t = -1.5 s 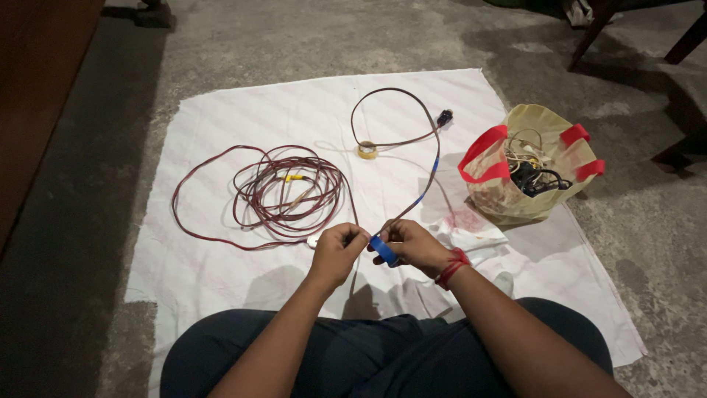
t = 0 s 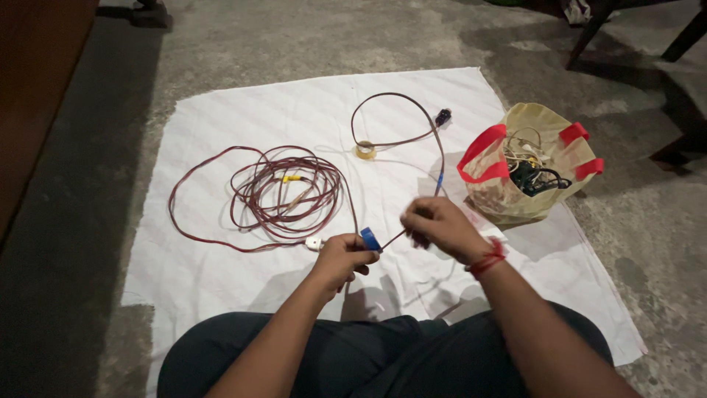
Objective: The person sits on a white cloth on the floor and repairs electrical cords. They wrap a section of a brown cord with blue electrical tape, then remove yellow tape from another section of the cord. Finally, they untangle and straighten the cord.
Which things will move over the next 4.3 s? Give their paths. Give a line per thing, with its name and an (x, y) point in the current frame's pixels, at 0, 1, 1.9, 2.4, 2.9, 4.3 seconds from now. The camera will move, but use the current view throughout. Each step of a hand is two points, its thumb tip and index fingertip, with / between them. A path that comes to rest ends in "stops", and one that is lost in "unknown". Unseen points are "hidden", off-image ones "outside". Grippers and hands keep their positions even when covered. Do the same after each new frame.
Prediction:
left hand: (376, 257)/(372, 256) (372, 262)/(374, 261) (357, 234)/(359, 241) (362, 237)/(362, 245) (364, 243)/(365, 249) (370, 242)/(365, 238)
right hand: (400, 217)/(401, 224) (375, 246)/(368, 219) (390, 244)/(385, 242) (385, 259)/(379, 241) (386, 252)/(377, 242) (380, 250)/(380, 245)

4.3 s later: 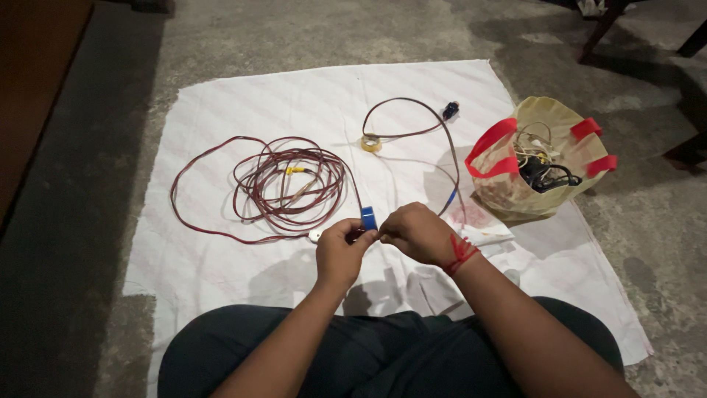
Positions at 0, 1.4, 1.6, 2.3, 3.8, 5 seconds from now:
blue electrical tape roll: (368, 219) (385, 212) (381, 213) (373, 235) (371, 234) (382, 261)
left hand: (374, 233)/(369, 229) (376, 231)/(371, 234) (371, 229)/(364, 234) (353, 227)/(358, 235) (363, 214)/(385, 247) (378, 234)/(378, 250)
right hand: (384, 242)/(384, 236) (387, 215)/(387, 220) (386, 221)/(387, 220) (383, 260)/(385, 239) (384, 241)/(378, 238) (371, 244)/(378, 263)

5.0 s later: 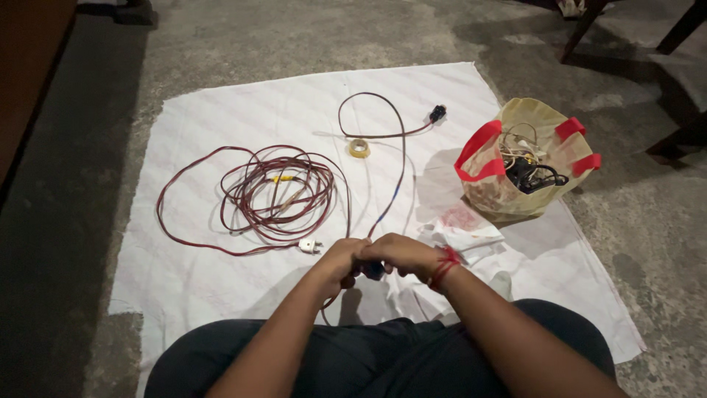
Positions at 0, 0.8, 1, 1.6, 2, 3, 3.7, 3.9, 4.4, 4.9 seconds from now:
blue electrical tape roll: (373, 269) hidden hidden hidden (357, 259) (373, 240) (379, 233) (380, 235) (388, 227) (413, 191)
left hand: (369, 241)/(369, 257) (367, 240)/(366, 268) (364, 241)/(353, 262) (363, 240)/(351, 257) (348, 234)/(339, 249) (372, 264)/(360, 251) (353, 258)/(340, 252) (351, 256)/(339, 253) (341, 252)/(334, 247) (331, 235)/(339, 232)
right hand: (361, 251)/(369, 271) (356, 252)/(367, 278) (354, 258)/(363, 282) (355, 269)/(370, 291) (367, 256)/(373, 280) (368, 261)/(368, 248) (373, 252)/(376, 239) (374, 253)/(377, 241) (384, 245)/(388, 233) (408, 207)/(416, 198)

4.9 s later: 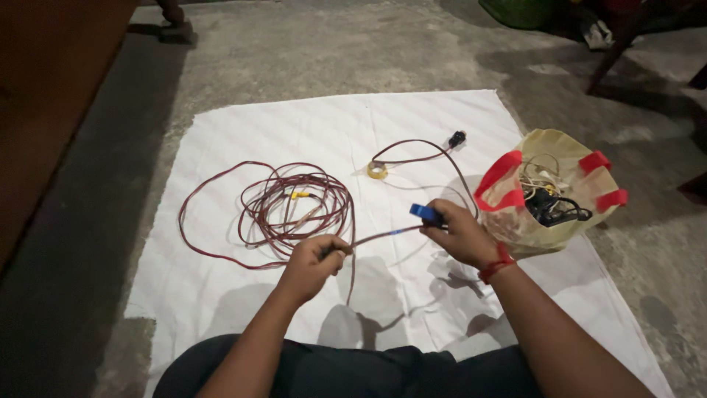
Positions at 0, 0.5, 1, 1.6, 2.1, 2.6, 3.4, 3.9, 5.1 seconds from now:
blue electrical tape roll: (426, 216) (414, 193) (400, 230) (440, 205) (457, 197) (466, 172) (379, 275) (384, 284) (385, 286)
long brown electrical cord: (307, 212) (306, 212) (301, 212) (297, 213) (292, 216) (289, 219) (287, 218) (286, 217) (280, 221)
left hand: (343, 255)/(350, 253) (358, 254)/(365, 243) (364, 255)/(360, 255) (341, 237)/(335, 243) (334, 248)/(336, 245) (324, 241)/(332, 238) (334, 241)/(341, 233) (335, 244)/(342, 235) (339, 241)/(343, 247)
right hand: (421, 231)/(429, 223) (406, 223)/(413, 198) (396, 248)/(398, 237) (438, 222)/(434, 212) (451, 213)/(451, 203) (470, 188)/(460, 179) (382, 282)/(380, 283) (390, 284)/(393, 284) (406, 219)/(413, 213)

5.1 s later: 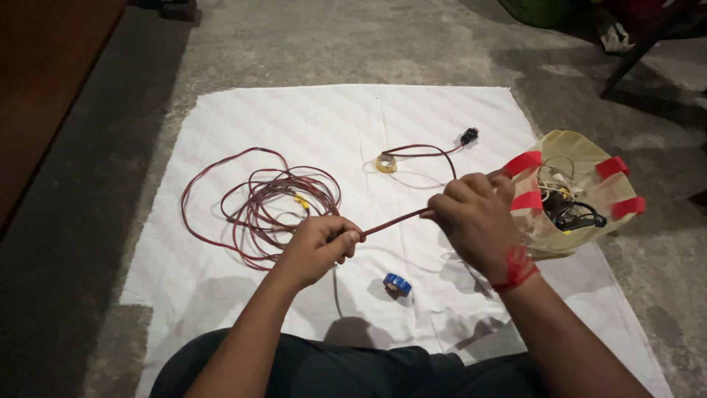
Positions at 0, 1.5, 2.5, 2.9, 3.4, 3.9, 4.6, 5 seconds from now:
long brown electrical cord: (296, 212) (298, 202) (296, 192) (295, 186) (288, 188) (283, 191) (292, 202) (294, 203)
strip of yellow tape: (302, 202) hidden hidden hidden hidden hidden hidden (370, 222)
left hand: (356, 236)/(359, 242) (367, 223)/(365, 223) (341, 204)/(345, 214) (323, 198)/(331, 211) (310, 204)/(320, 219) (325, 202)/(339, 211) (376, 244)/(384, 248) (370, 242)/(378, 236)
right hand: (427, 217)/(435, 211) (402, 218)/(404, 214) (485, 81)/(481, 77) (507, 53)/(501, 49) outside (404, 88)/(399, 92) (431, 170)/(423, 177) (458, 155)/(448, 163)

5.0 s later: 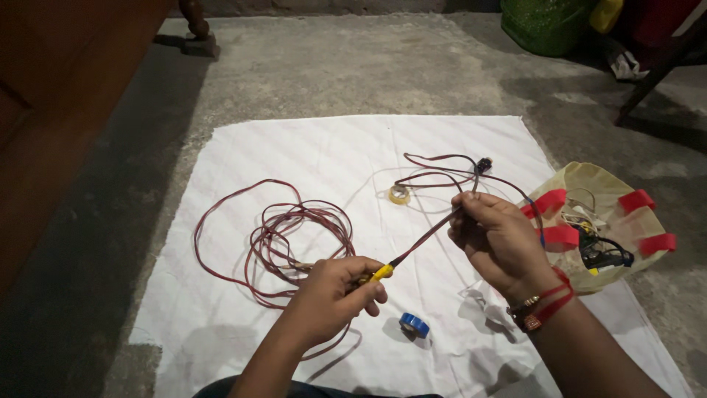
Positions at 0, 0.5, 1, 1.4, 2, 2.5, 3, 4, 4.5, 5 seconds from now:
strip of yellow tape: (381, 273) (413, 252) (404, 247) (407, 254) (429, 227) (384, 265) (402, 282) (415, 288) stops
left hand: (381, 287)/(389, 280) (370, 282)/(371, 275) (358, 272)/(350, 266) (358, 273)/(351, 274) (345, 270)/(351, 263) (383, 280)/(369, 270) (399, 295)/(389, 292) (384, 280)/(388, 268) (409, 307)/(396, 302) (401, 294)/(399, 305)
right hand: (469, 196)/(458, 203) (506, 182)/(495, 187) (515, 178)/(496, 172) (514, 178)/(494, 169) (523, 179)/(513, 181) (482, 194)/(469, 197) (417, 267)/(406, 270) (439, 270)/(429, 266) (429, 283)/(419, 279) (416, 274)/(409, 278)

